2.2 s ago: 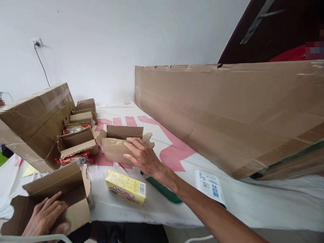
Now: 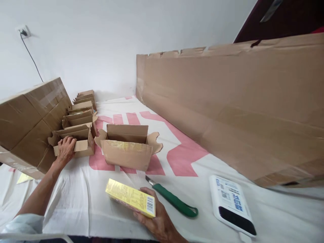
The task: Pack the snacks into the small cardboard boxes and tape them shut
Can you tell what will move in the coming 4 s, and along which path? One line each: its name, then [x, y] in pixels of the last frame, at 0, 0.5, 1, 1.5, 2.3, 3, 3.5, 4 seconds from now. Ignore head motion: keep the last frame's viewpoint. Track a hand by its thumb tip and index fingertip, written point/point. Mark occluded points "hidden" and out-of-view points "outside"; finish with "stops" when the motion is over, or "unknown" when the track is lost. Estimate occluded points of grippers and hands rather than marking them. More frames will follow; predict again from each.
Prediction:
small open cardboard box with tape on flap: [128, 147] [128, 147] [128, 147] [128, 147] [122, 146] [120, 150] [116, 151] [113, 158]
yellow snack box: [131, 198] [127, 194] [106, 182] [76, 161] [73, 160] [70, 162] stops
left hand: [74, 150]/[77, 142] [68, 157]/[67, 144] [99, 192]/[100, 173] [68, 163]/[69, 155] [72, 163]/[72, 157] [105, 175]/[101, 157] [102, 172]/[97, 154] [100, 207]/[103, 219]
right hand: [137, 212]/[139, 191] [133, 208]/[136, 191] [105, 196]/[110, 177] [124, 187]/[123, 172] [135, 162]/[137, 150] [138, 163]/[135, 154] unknown

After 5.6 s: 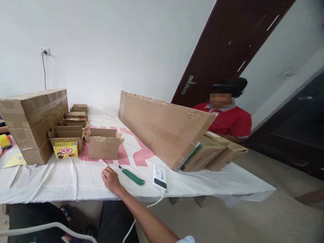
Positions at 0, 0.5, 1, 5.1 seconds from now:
right hand: [104, 174]/[102, 176] [104, 174]/[103, 176] [105, 176]/[103, 178] [101, 171]/[100, 160]

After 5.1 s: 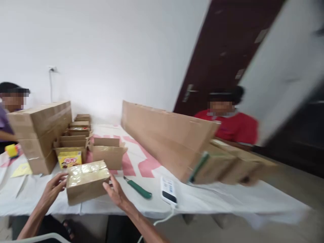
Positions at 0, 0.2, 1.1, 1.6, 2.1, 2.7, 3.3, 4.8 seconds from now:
small cardboard box with shiny tape: [88, 182] [88, 184] [88, 185] [90, 186] [91, 189] [91, 190] [90, 190] [90, 187]
green utility knife: [138, 188] [138, 188] [138, 188] [132, 184] [81, 175] [64, 179] [63, 180] [87, 176]
left hand: [67, 180]/[68, 177] [69, 182]/[68, 179] [73, 185]/[77, 176] [73, 184]/[77, 181] [73, 190]/[78, 177] [73, 192]/[78, 179] [74, 193]/[79, 181] [70, 189]/[76, 181]
right hand: [104, 183]/[103, 171] [105, 186]/[104, 173] [121, 183]/[119, 177] [137, 185]/[136, 186] [96, 174]/[94, 174] [86, 174]/[83, 177] [84, 174]/[83, 179] [96, 171]/[98, 174]

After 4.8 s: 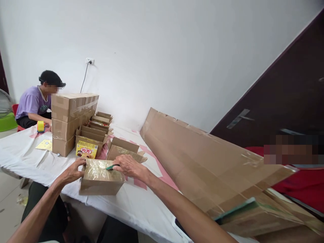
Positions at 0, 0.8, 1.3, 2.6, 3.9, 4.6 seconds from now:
small cardboard box with shiny tape: [102, 178] [102, 176] [102, 172] [98, 172] [99, 175] [96, 175]
green utility knife: [111, 167] [141, 188] hidden hidden hidden [154, 203]
green and white drink carton: hidden hidden [100, 175] [100, 175] [94, 179] hidden
left hand: [85, 172]/[90, 167] [86, 172]/[92, 161] [88, 178]/[89, 154] [83, 164]/[80, 164] [88, 189]/[87, 173] [91, 168]/[89, 153]
right hand: [112, 166]/[113, 169] [143, 191]/[137, 185] [124, 178]/[120, 171] [121, 167]/[117, 168] [104, 182]/[101, 181] unknown

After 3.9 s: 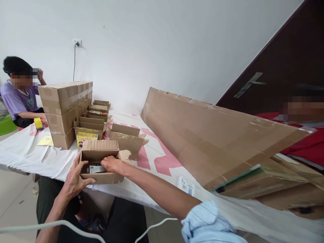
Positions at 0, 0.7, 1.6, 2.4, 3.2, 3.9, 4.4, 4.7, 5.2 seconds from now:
small cardboard box with shiny tape: [101, 164] [98, 165] [97, 163] [97, 163] [97, 163] [97, 163] [99, 160] [108, 172] [109, 175]
green and white drink carton: [97, 169] hidden [101, 130] [101, 131] [102, 130] [112, 109] [140, 130] [138, 145] [116, 158]
left hand: [92, 179]/[89, 164] [91, 159]/[88, 145] [101, 143]/[101, 128] [100, 144]/[101, 131] [101, 144]/[101, 128] [110, 131]/[109, 116] [103, 183]/[110, 171] [117, 206]/[122, 174] [124, 167]/[119, 155]

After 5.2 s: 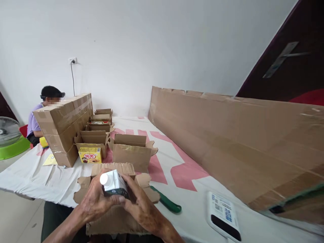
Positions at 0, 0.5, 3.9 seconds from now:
green and white drink carton: [114, 185] [72, 167] [85, 165]
left hand: [125, 197]/[120, 177] [81, 169]/[77, 165] [85, 172]/[83, 167]
right hand: [117, 198]/[111, 175] [149, 154]/[151, 143] unknown

